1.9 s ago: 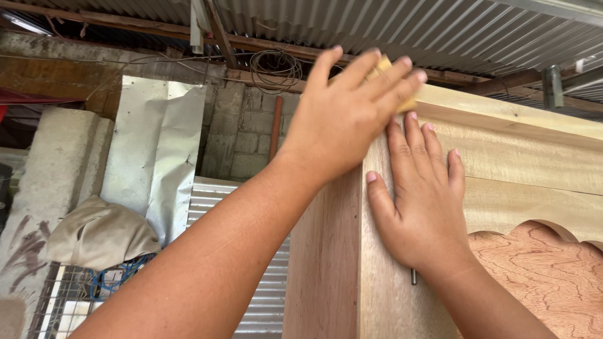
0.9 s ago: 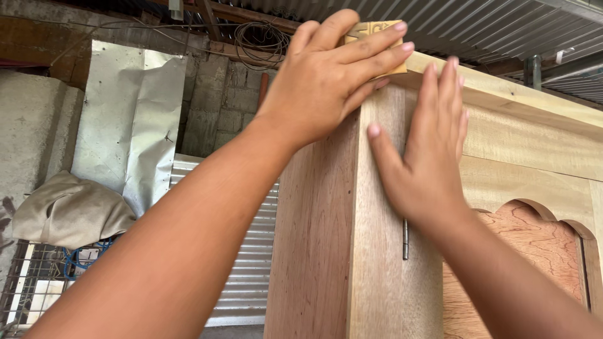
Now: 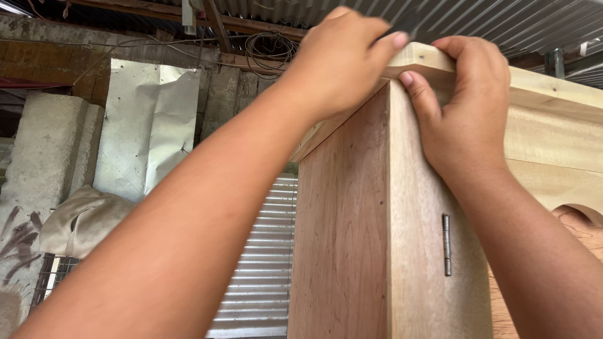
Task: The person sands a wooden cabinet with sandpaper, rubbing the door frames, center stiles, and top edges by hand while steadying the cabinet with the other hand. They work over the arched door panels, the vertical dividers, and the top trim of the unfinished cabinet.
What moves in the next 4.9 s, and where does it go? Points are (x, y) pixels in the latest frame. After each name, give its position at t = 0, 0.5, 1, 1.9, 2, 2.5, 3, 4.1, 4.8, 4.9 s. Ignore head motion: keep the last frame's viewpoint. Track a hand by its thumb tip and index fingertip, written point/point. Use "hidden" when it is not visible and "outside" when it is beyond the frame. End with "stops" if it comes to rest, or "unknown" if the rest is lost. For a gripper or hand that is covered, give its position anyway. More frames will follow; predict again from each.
folded yellow and black sandpaper: (403, 23) (420, 27) (392, 51) (378, 51) (376, 51) (369, 51) (392, 103) outside (375, 221) (369, 222)
left hand: (398, 42)/(386, 44) (413, 41)/(411, 34) (406, 73)/(449, 28) (375, 34)/(374, 52) (377, 30)/(382, 44) (384, 26)/(381, 6) (386, 129)/(396, 104) (308, 323)/outside (338, 299)/(345, 307) (332, 281)/(341, 279)
right hand: (409, 81)/(440, 57) (414, 82)/(444, 57) (403, 109)/(453, 52) (443, 74)/(447, 40) (443, 75)/(446, 39) (441, 87)/(453, 36) (495, 133)/(479, 84) outside (361, 268)/(363, 190) (364, 258)/(366, 191)

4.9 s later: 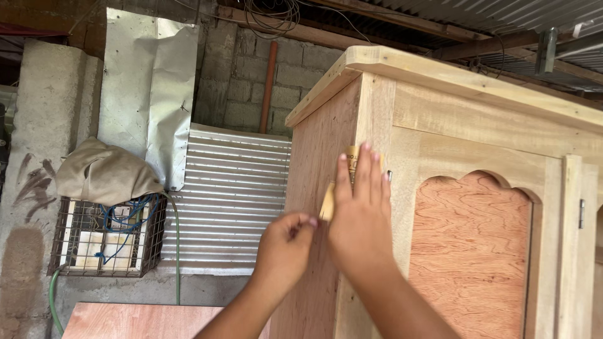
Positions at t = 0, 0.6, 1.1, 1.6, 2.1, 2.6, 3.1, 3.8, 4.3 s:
folded yellow and black sandpaper: (345, 179) (382, 117) (386, 98) (385, 120) (378, 152) (379, 134) (374, 136) (378, 98) (375, 108)
left hand: (313, 222)/(320, 222) (349, 231)/(346, 233) (340, 223)/(337, 225) (347, 236)/(347, 233) (365, 258)/(344, 226) (365, 258)/(343, 224) (361, 257)/(340, 223) stops
right hand: (339, 206)/(345, 154) (374, 143)/(371, 107) (374, 135)/(375, 105) (381, 149)/(377, 119) (384, 167)/(366, 142) (385, 158)/(372, 128) (382, 158)/(365, 129) (383, 130)/(364, 108) (395, 146)/(364, 98)

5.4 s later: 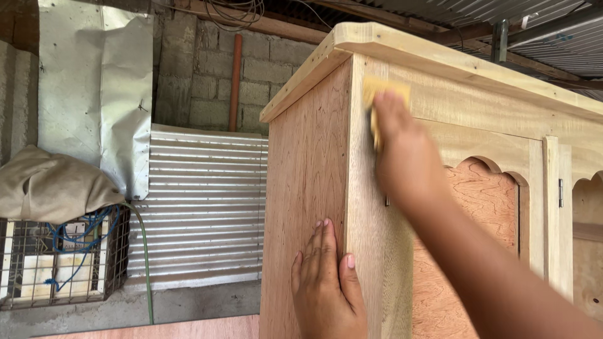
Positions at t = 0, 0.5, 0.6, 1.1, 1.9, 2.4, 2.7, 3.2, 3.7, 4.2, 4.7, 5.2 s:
folded yellow and black sandpaper: (384, 105) (402, 161) (408, 175) (302, 161) (345, 86) (351, 95) (345, 85) (338, 71) (334, 73) (330, 74) outside (341, 226)
left hand: (345, 258)/(323, 223) (338, 245)/(324, 219) (336, 235)/(326, 214) (299, 181)/(295, 181) (359, 116)/(359, 81) (353, 125)/(372, 88) (344, 117)/(358, 86) (353, 103)/(357, 79) (354, 104)/(354, 63) (341, 76)/(303, 62) outside/(287, 308) (340, 225)/(304, 189)
right hand: (401, 129)/(376, 91) (406, 177)/(403, 160) (413, 175)/(406, 166) (365, 219)/(377, 207) (310, 238)/(369, 186) (304, 237)/(372, 180) (309, 240)/(371, 181) (311, 240)/(373, 182) (316, 243)/(375, 184) (379, 231)/(396, 197) (397, 246)/(402, 214) (389, 256)/(396, 222)

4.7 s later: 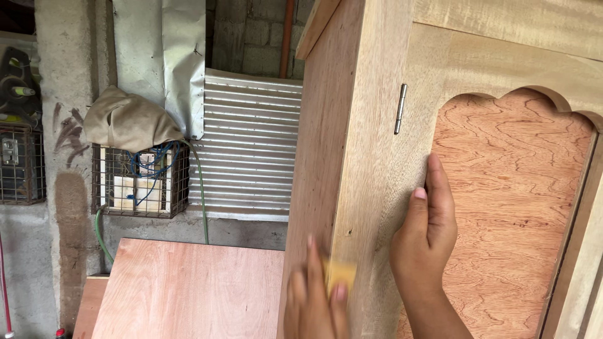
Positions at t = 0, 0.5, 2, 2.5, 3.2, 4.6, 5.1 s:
folded yellow and black sandpaper: (337, 277) (360, 164) (356, 176) (359, 157) (338, 297) (368, 61) (338, 287)
left hand: (338, 279)/(306, 240) (359, 162)/(326, 123) (355, 180)/(325, 136) (359, 155)/(326, 115) (336, 290)/(309, 252) (376, 61)/(326, 32) (340, 286)/(307, 245)
right hand: (421, 191)/(434, 158) (411, 200)/(424, 166) (410, 199)/(429, 165) (409, 198)/(429, 163) (414, 198)/(432, 164) (412, 201)/(431, 165) (413, 216)/(437, 180)

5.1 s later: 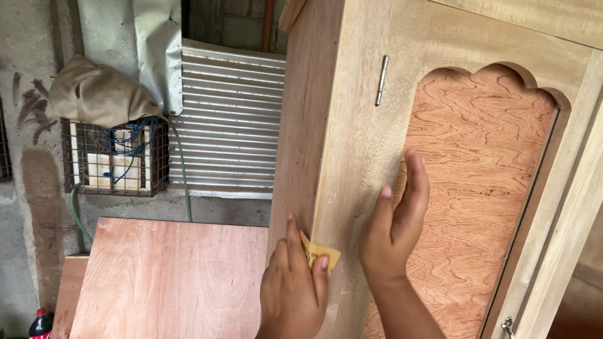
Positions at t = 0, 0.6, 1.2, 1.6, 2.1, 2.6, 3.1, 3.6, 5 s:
folded yellow and black sandpaper: (318, 255) (371, 242) (374, 223) (409, 173) (401, 182) (383, 200) (399, 176) (416, 177) (449, 58)
left hand: (320, 255)/(289, 218) (369, 251)/(372, 246) (348, 204)/(327, 161) (354, 209)/(332, 165) (350, 208)/(333, 165) (349, 206)/(333, 165) (351, 207)/(333, 164) (350, 209)/(332, 166) (347, 192)/(325, 156)
right hand: (388, 188)/(412, 153) (331, 283)/(388, 254) (342, 252)/(359, 219) (375, 197)/(397, 161) (370, 207)/(390, 169) (356, 218)/(371, 176) (371, 203)/(386, 165) (393, 197)/(409, 163) (431, 104)/(428, 47)

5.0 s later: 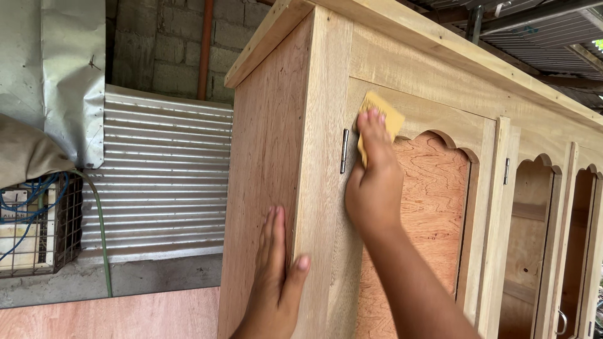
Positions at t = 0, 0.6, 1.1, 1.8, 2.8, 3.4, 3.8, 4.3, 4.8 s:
folded yellow and black sandpaper: (380, 122) (381, 110) (379, 116) (416, 95) (380, 114) (376, 143) (379, 136) (381, 125) (435, 118)
left hand: (303, 250)/(277, 211) (321, 116)/(289, 83) (319, 121)/(287, 86) (318, 119)/(285, 84) (317, 122)/(285, 86) (320, 122)/(288, 84) (322, 123)/(290, 87) (321, 123)/(288, 86) (314, 125)/(283, 88)
right hand: (370, 160)/(362, 113) (371, 153)/(366, 103) (376, 150)/(364, 104) (405, 132)/(394, 94) (358, 135)/(362, 101) (358, 166)/(363, 120) (371, 165)/(374, 111) (380, 159)/(375, 106) (422, 142)/(419, 105)

